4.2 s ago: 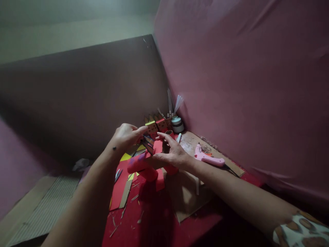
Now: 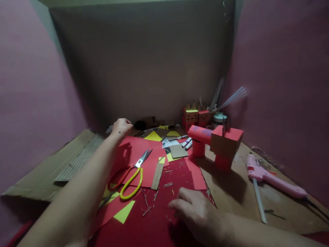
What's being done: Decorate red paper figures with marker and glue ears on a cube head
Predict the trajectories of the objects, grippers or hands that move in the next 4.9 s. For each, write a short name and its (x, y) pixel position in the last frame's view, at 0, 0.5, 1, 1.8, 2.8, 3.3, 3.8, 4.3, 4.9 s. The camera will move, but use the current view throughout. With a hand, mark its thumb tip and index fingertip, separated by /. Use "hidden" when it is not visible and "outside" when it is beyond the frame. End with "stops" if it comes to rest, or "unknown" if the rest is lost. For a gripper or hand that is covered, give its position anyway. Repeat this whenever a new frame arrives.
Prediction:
ball of black yarn: (140, 126) hidden hidden (133, 133) (165, 149) stops
length of black yarn: hidden hidden hidden (178, 167) (222, 220) (217, 207) (192, 210) (198, 182) (189, 172)

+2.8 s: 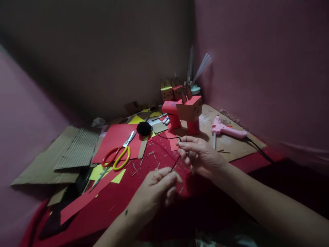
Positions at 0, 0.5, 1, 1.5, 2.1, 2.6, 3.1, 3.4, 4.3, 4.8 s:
length of black yarn: (176, 162) (173, 155) (161, 163) (169, 146) (160, 139) (162, 127) (152, 130) (150, 131) (146, 138) (145, 139)
left hand: (179, 173)/(179, 185) (176, 166)/(174, 162) (144, 170)/(142, 172) (157, 141)/(158, 143) (146, 143)/(145, 149) (148, 147)/(148, 148) (162, 152)/(164, 147) (159, 147)/(162, 151) (133, 141)/(132, 146) (129, 139)/(127, 144)
right hand: (176, 144)/(180, 144) (170, 151)/(174, 152) (173, 149)/(181, 152) (179, 149)/(182, 148) (177, 134)/(176, 130) (163, 127)/(162, 122) (145, 114)/(146, 108) (142, 111)/(143, 105) (162, 135)/(163, 131) (160, 136)/(164, 133)

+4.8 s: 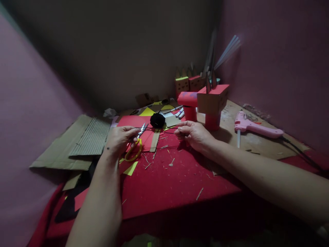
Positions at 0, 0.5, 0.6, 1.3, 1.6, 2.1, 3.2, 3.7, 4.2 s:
length of black yarn: (159, 130) (160, 131) (159, 131) (162, 132) (161, 132) (155, 132) (127, 139) (128, 154) (129, 147)
left hand: (142, 130)/(139, 135) (144, 133)/(139, 136) (143, 133)/(139, 135) (142, 130)/(136, 139) (141, 130)/(134, 138) (136, 126)/(134, 131) unknown
right hand: (176, 129)/(179, 125) (177, 127)/(181, 123) (177, 128)/(180, 124) (179, 130)/(179, 126) (178, 129)/(179, 127) (173, 138)/(172, 141) (149, 135)/(141, 131) (148, 144)/(140, 137) (165, 150)/(170, 157)

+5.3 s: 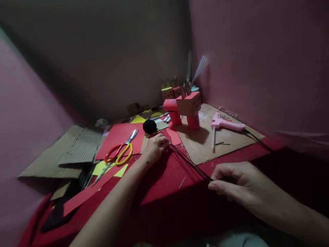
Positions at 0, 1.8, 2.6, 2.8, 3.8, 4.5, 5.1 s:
length of black yarn: (190, 163) (139, 147) (108, 144) (106, 141) (143, 158) (149, 140) (149, 138)
left hand: (171, 142)/(169, 146) (104, 155)/(107, 160) unknown
right hand: (207, 183)/(219, 194) (170, 140)/(170, 144) (137, 142)/(141, 144) (144, 139)/(150, 141) (162, 149)/(169, 149) (159, 141)/(169, 143) (154, 144)/(159, 147)

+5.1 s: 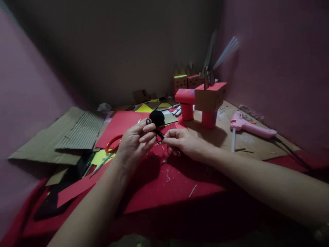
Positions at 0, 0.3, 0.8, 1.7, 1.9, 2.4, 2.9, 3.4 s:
length of black yarn: (157, 132) (154, 131) (152, 128) (153, 128) (153, 130) (151, 129) (145, 131) (150, 135)
left hand: (147, 122)/(147, 125) (140, 122)/(138, 126) (142, 120)/(143, 124) (143, 118)/(140, 125) (144, 119)/(142, 126) (137, 117)/(135, 125) (124, 121)/(123, 129) (140, 133)/(139, 141)
right hand: (162, 140)/(168, 144) (163, 141)/(170, 145) (164, 136)/(172, 140) (165, 136)/(169, 139) (164, 143)/(166, 144) (165, 142)/(168, 146) (168, 138)/(166, 142) (143, 132)/(142, 123)

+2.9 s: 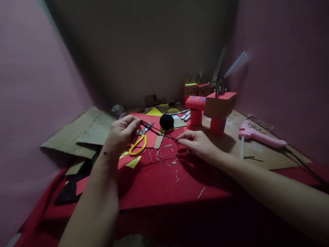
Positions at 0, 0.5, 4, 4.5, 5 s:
scissors with yellow and red handles: (138, 141) (138, 141) (147, 155) (152, 171) (159, 155)
length of black yarn: (158, 132) (163, 135) hidden (197, 140) (195, 145)
left hand: (140, 122)/(140, 128) (153, 133)/(153, 140) (149, 164)/(142, 167) (161, 186)/(164, 188) (160, 169)/(162, 178)
right hand: (178, 141)/(176, 144) (156, 133)/(156, 125) unknown

